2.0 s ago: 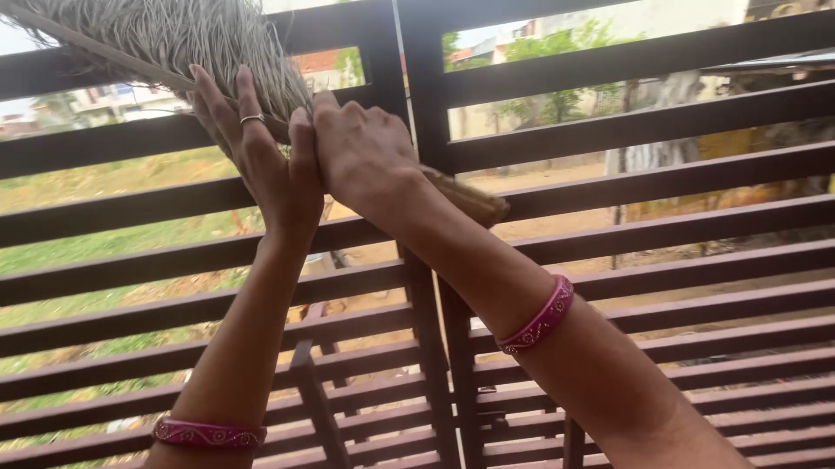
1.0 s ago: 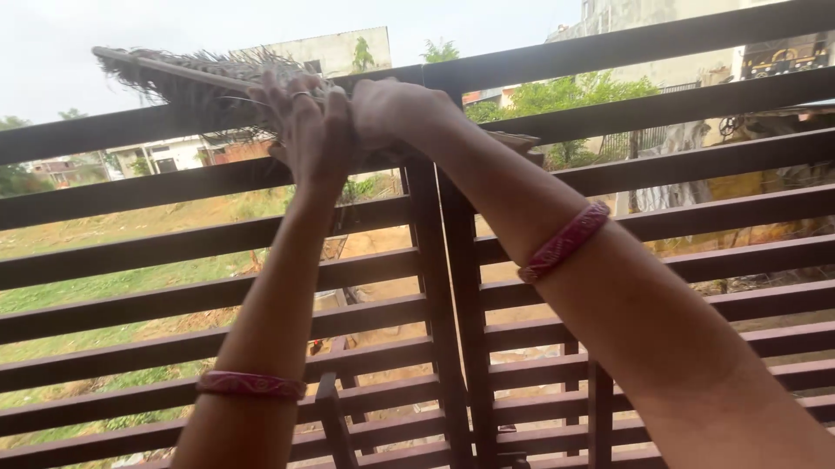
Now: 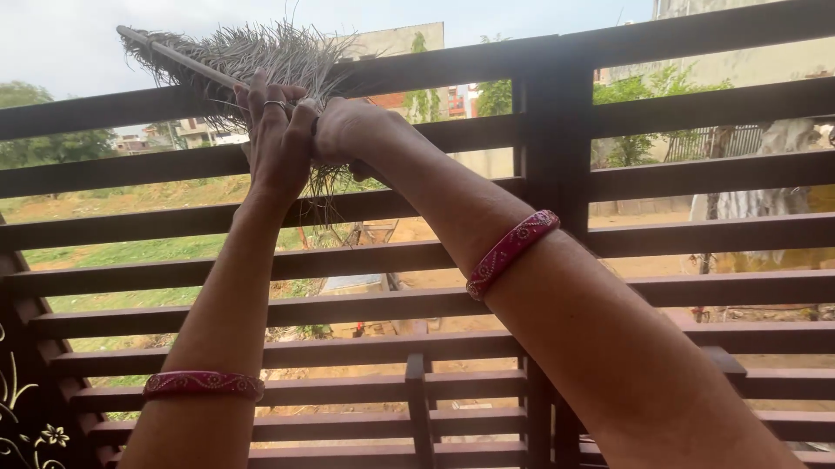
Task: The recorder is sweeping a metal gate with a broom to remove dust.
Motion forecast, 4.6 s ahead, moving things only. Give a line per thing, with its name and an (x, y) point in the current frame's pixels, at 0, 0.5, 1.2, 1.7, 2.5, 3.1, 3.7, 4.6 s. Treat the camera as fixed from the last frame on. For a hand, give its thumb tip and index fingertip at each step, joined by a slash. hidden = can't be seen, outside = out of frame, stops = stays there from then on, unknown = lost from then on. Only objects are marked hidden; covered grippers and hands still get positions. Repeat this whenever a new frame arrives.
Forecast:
dried palm-leaf broom: (254, 78) (169, 98) (125, 102) (7, 108) (17, 221) (28, 224) (10, 196) (147, 218)
left hand: (308, 107)/(301, 99) (213, 138)/(211, 131) (166, 131)/(177, 122) (57, 141)/(69, 130) (70, 237)/(64, 233) (82, 232)/(66, 220) (89, 210)/(52, 196) (220, 230)/(204, 219)
right hand: (305, 151)/(337, 147) (222, 176)/(250, 180) (163, 158)/(213, 180) (58, 166)/(109, 174) (105, 259)/(115, 235) (111, 247)/(121, 234) (115, 219)/(131, 210) (218, 251)/(237, 236)

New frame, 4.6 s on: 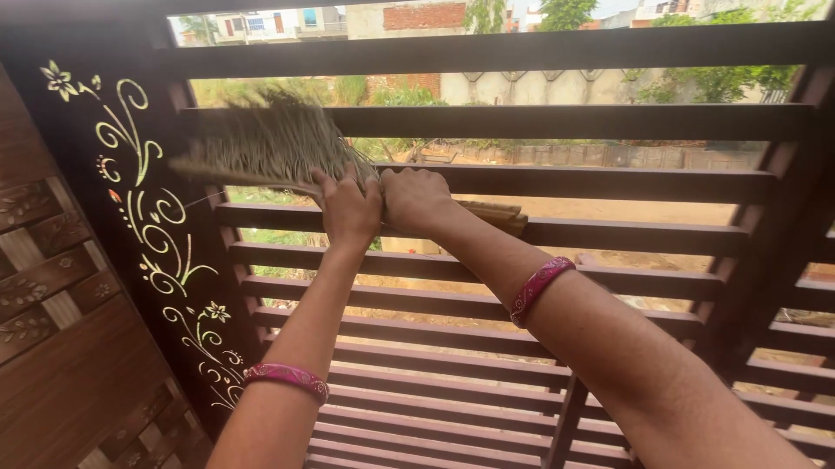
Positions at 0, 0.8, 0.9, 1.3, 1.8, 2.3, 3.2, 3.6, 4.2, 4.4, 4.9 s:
dried palm-leaf broom: (300, 159) (431, 192) (407, 196) (260, 198) (229, 199) (175, 181) (192, 173) (241, 271) (205, 178) (230, 221) (171, 203)
left hand: (372, 177)/(347, 162) (547, 213)/(499, 194) (517, 218)/(473, 201) (347, 219)/(323, 198) (313, 225)/(279, 209) (249, 187)/(215, 174) (261, 202)/(188, 168) (293, 284)/(247, 260) (248, 221)/(256, 222) (283, 242)/(230, 255) (252, 252)/(228, 279)
right hand: (375, 201)/(391, 185) (536, 240)/(537, 227) (510, 249)/(509, 237) (354, 242)/(379, 221) (320, 246)/(332, 236) (268, 187)/(281, 182) (249, 190)/(262, 171) (282, 297)/(293, 276) (269, 228)/(292, 210) (294, 262)/(308, 251) (251, 264)/(273, 254)

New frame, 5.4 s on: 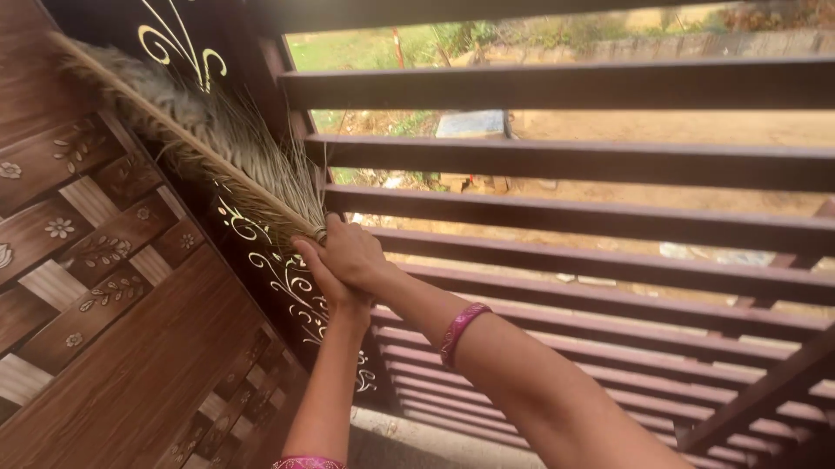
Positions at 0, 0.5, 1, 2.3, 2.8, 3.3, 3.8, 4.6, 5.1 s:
dried palm-leaf broom: (241, 176) (223, 134) (251, 203) (307, 232) (328, 168) (331, 173) (371, 171) (469, 173) (383, 218)
left hand: (298, 246)/(336, 222) (318, 255)/(348, 241) (321, 302)/(337, 299) (424, 267)/(416, 272) (439, 272)/(434, 276) (446, 275)/(446, 282) (454, 298)/(452, 286) (528, 321)/(522, 311) (476, 350)/(472, 343)
right hand: (296, 242)/(332, 235) (237, 195)/(280, 182) (282, 284)/(317, 280) (340, 284)/(366, 271) (347, 241)/(376, 240) (350, 244)/(384, 243) (374, 260)/(408, 255) (460, 272)/(492, 272) (393, 297)/(428, 293)

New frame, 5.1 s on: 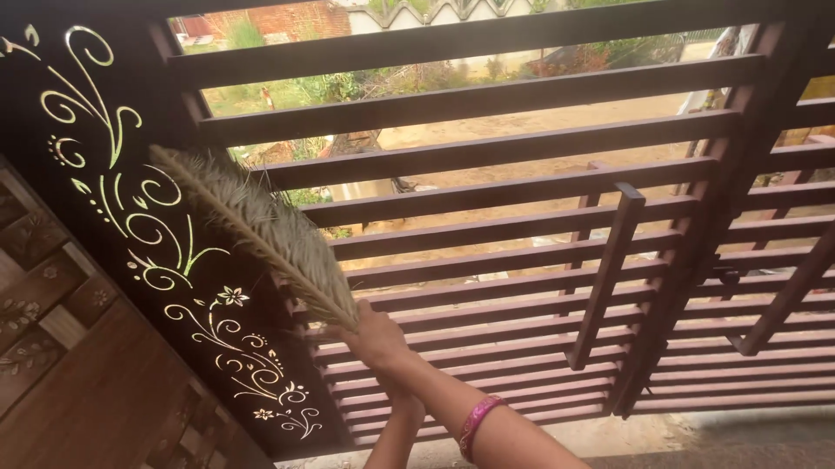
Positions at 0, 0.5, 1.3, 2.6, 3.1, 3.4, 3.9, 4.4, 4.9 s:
dried palm-leaf broom: (294, 254) (384, 235) (494, 185) (566, 204) (466, 242) (505, 232) (401, 255) (254, 296) (383, 260)
left hand: (416, 364)/(409, 359) (439, 376)/(435, 382) (430, 271)/(425, 299) (493, 276)/(474, 301) (392, 337)/(390, 360) (440, 331)/(427, 360) (349, 372)/(351, 389) (269, 432)/(292, 426) (422, 372)/(439, 358)
right hand: (326, 330)/(359, 318) (374, 322)/(399, 316) (460, 226)/(452, 246) (511, 230)/(499, 251) (402, 294)/(407, 295) (448, 283)/(444, 290) (344, 328)/(355, 325) (233, 395)/(268, 376) (418, 351)/(441, 337)

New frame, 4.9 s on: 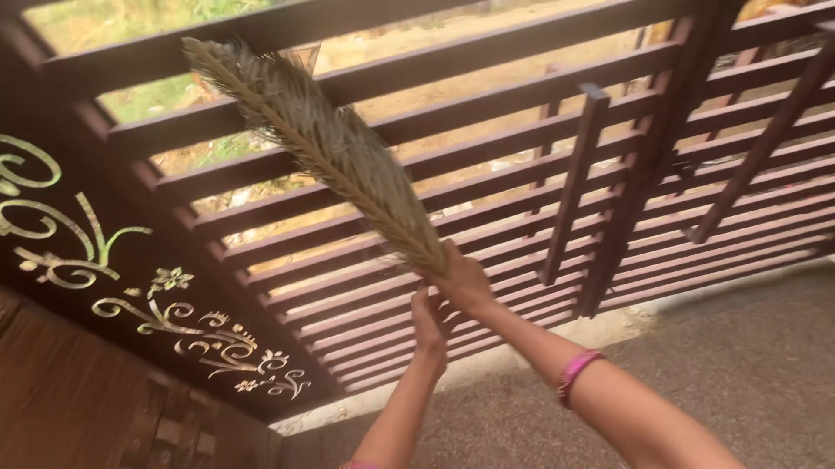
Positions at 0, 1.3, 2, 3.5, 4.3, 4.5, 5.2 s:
dried palm-leaf broom: (365, 182) (409, 137) (309, 162) (218, 156) (209, 244) (172, 191) (94, 158)
left hand: (422, 285)/(436, 273) (460, 118)/(487, 131) (350, 138)/(377, 146) (261, 134)/(273, 147) (247, 235)/(261, 238) (217, 172)/(217, 204) (170, 214)/(210, 179)
right hand: (416, 266)/(436, 252) (489, 130)/(482, 114) (390, 164)/(379, 139) (314, 160)/(300, 123) (285, 247)/(263, 232) (243, 178)/(248, 163) (159, 201)/(176, 192)

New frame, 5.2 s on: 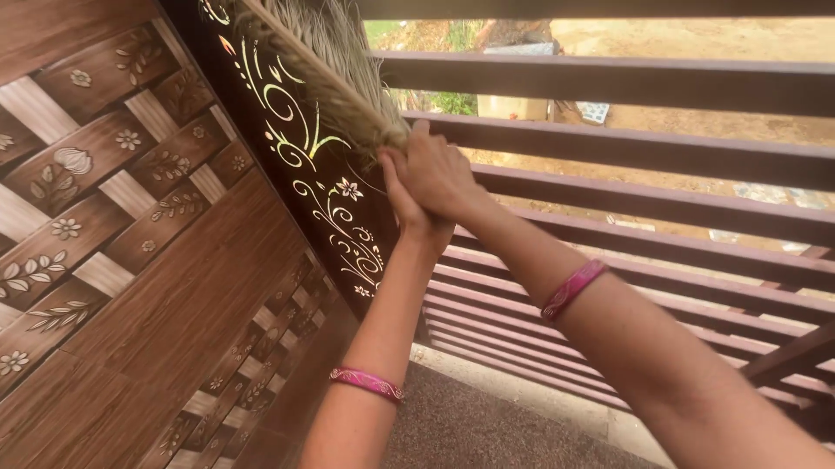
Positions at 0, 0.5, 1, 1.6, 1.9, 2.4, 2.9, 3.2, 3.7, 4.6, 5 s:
dried palm-leaf broom: (352, 91) (375, 193) (383, 94) (389, 198) (394, 164) (400, 133) (399, 174) (404, 116) (379, 180) (362, 171) (364, 214)
left hand: (382, 159)/(425, 138) (414, 232)/(450, 214) (428, 167)/(464, 154) (447, 241)/(480, 234) (467, 235)/(492, 230) (479, 213)/(507, 212) (461, 227)/(499, 218) (462, 200)/(495, 195) (454, 245)/(485, 233) (423, 243)/(460, 237) (416, 264)/(454, 248)
right hand: (379, 146)/(395, 140) (407, 177)/(426, 163) (424, 152)/(451, 154) (436, 241)/(460, 248) (461, 230)/(482, 234) (458, 206)/(483, 208) (458, 234)/(482, 236) (462, 191)/(478, 190) (435, 236)/(459, 230) (418, 237)/(445, 233) (414, 262)/(440, 261)

